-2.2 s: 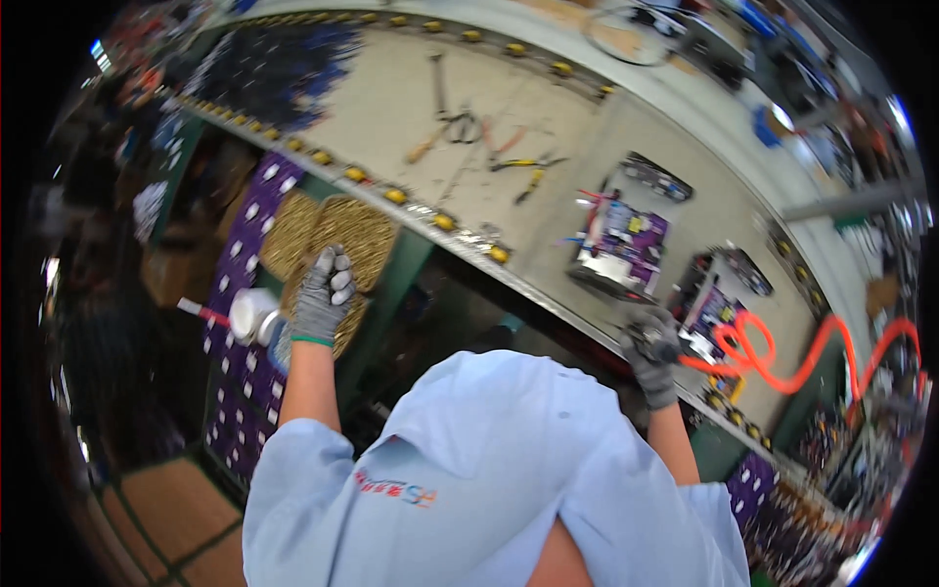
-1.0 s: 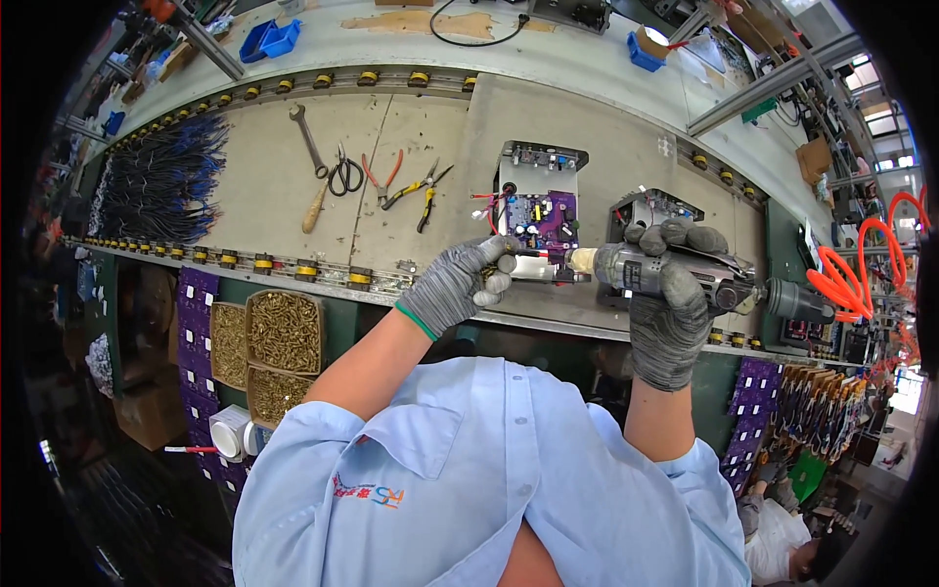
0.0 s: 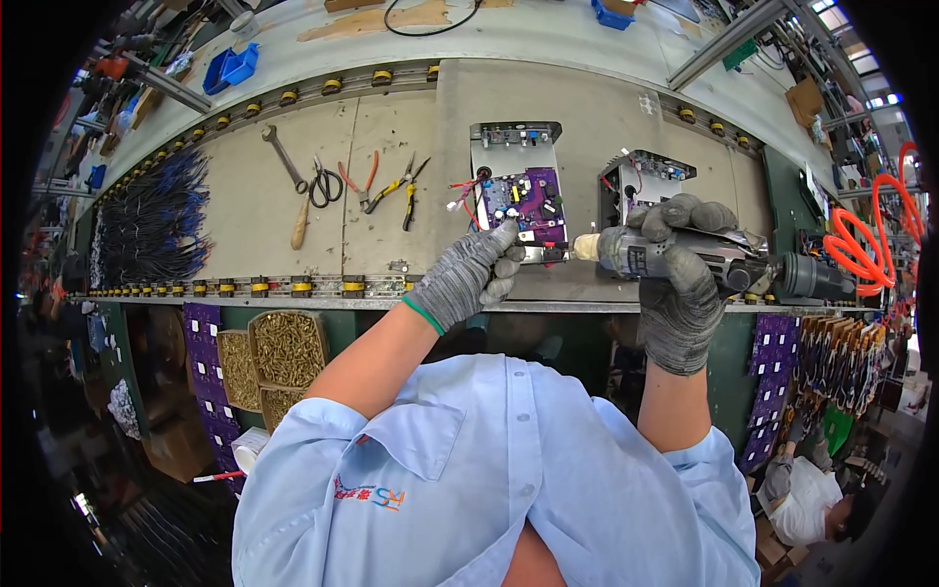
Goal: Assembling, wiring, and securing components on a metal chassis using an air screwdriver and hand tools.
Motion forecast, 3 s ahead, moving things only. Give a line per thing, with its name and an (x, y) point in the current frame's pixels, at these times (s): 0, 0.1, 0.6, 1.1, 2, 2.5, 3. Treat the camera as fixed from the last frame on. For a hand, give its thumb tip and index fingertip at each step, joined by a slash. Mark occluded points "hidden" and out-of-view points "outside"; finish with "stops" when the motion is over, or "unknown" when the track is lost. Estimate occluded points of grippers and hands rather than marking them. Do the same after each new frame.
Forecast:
air screwdriver with orange coiled hose: (684, 260) (696, 252) (686, 248) (657, 224) (623, 183) (624, 182) (657, 200)
handful of brass screws: hidden (499, 258) hidden hidden hidden hidden (470, 234)
left hand: (509, 224)/(512, 252) (506, 209)/(514, 241) (513, 235)/(504, 203) (505, 235)/(495, 208) (504, 228)/(500, 214) (508, 228)/(501, 206) (444, 186)/(483, 210)
right hand: (679, 262)/(701, 212) (693, 259)/(717, 214) (679, 239)/(697, 209) (625, 211)/(634, 188) (579, 179)/(589, 158) (575, 186)/(582, 163) (595, 199)/(612, 160)

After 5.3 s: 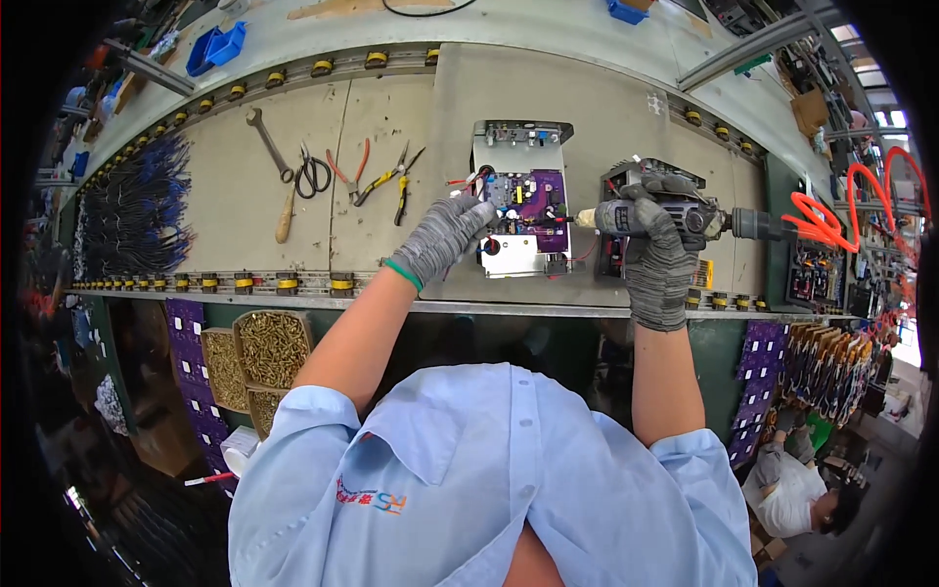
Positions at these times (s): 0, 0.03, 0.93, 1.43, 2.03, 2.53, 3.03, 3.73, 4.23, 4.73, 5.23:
air screwdriver with orange coiled hose: (668, 220) (666, 218) (620, 216) (607, 212) (607, 190) (572, 180) (609, 167) (690, 209) (708, 192) (672, 165) (619, 134)
left hand: (491, 204)/(492, 224) (488, 208)/(489, 226) (505, 165)/(488, 177) (493, 169)/(497, 172) (491, 164)/(490, 170) (401, 221)/(416, 209) (482, 234)/(490, 227) (466, 206)/(486, 221) (495, 174)/(513, 203) (474, 239)/(465, 236) (472, 254)/(464, 253)
right hand: (652, 209)/(666, 182) (646, 207)/(661, 179) (578, 214)/(591, 182) (566, 209)/(576, 178) (550, 202)/(559, 170) (532, 206)/(532, 178) (567, 192)/(565, 153) (668, 207)/(686, 153) (705, 190)/(721, 145) (643, 155)/(658, 131) (573, 147)/(580, 121)

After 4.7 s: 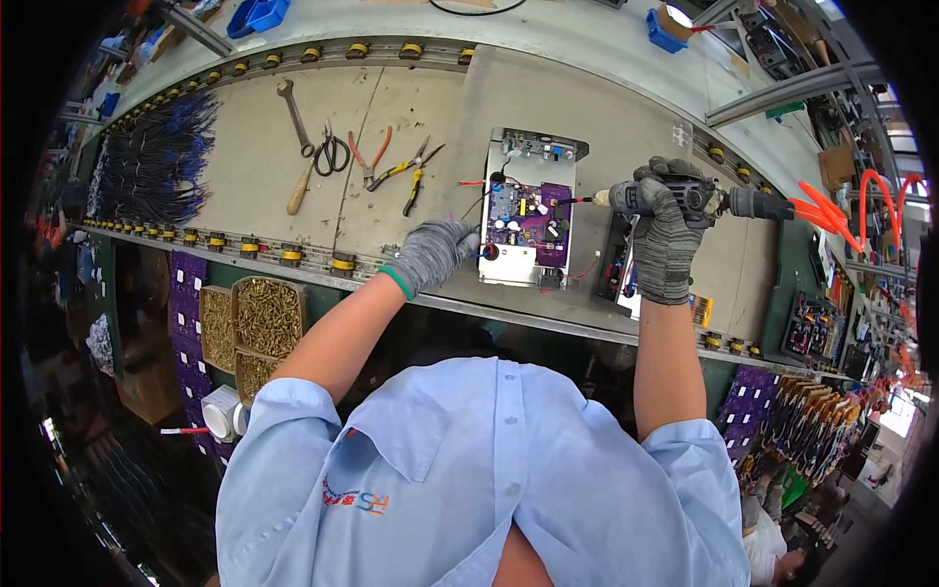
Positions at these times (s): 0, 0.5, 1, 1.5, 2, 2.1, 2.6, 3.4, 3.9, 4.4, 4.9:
air screwdriver with orange coiled hose: (679, 198) (630, 160) (626, 155) (679, 203) (648, 245) (657, 246) (692, 247) (710, 247) (659, 216) (625, 237) (654, 238)
left hand: (476, 241)/(468, 237) (471, 256)/(464, 253) (479, 229)/(495, 233) (448, 201)/(494, 214) (451, 200)/(495, 217) (472, 218)/(504, 231) (498, 214)/(516, 221) (540, 200)/(543, 231) (495, 213)/(503, 238) (504, 221)/(513, 234) (522, 215)/(528, 226)
right hand: (651, 184)/(670, 163) (582, 166)/(593, 142) (584, 171)/(598, 139) (658, 199)/(682, 154) (622, 249)/(652, 191) (639, 250)/(670, 189) (690, 253)/(730, 202) (711, 258)/(750, 214) (617, 206)/(633, 184) (575, 217)/(591, 198) (596, 227)/(614, 202)

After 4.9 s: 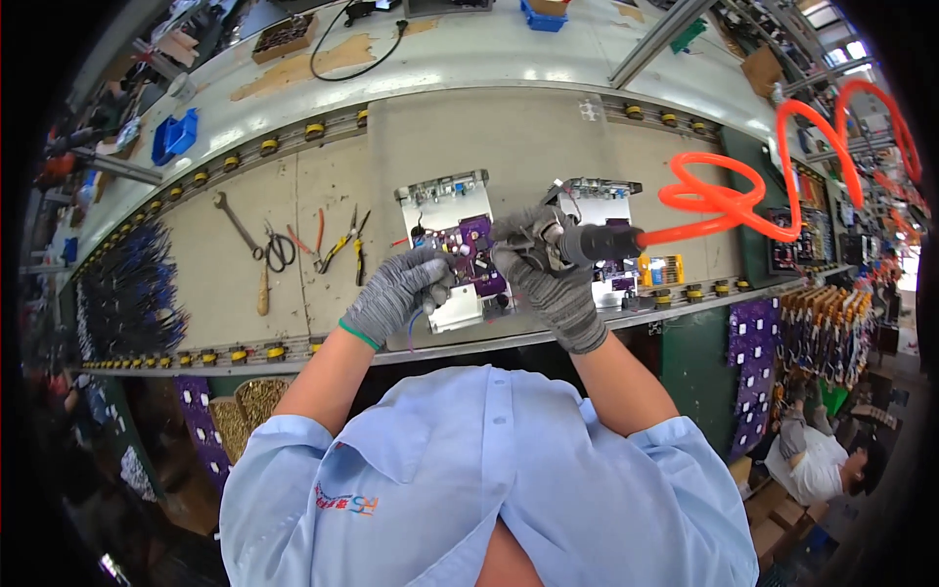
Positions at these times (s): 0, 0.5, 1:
air screwdriver with orange coiled hose: (558, 244) (495, 243) (506, 216)
left hand: (442, 262)/(454, 267) (452, 294)/(467, 297) (460, 288)/(473, 297)
right hand: (498, 256)/(506, 226) (475, 272)/(469, 231) (478, 256)/(469, 223)

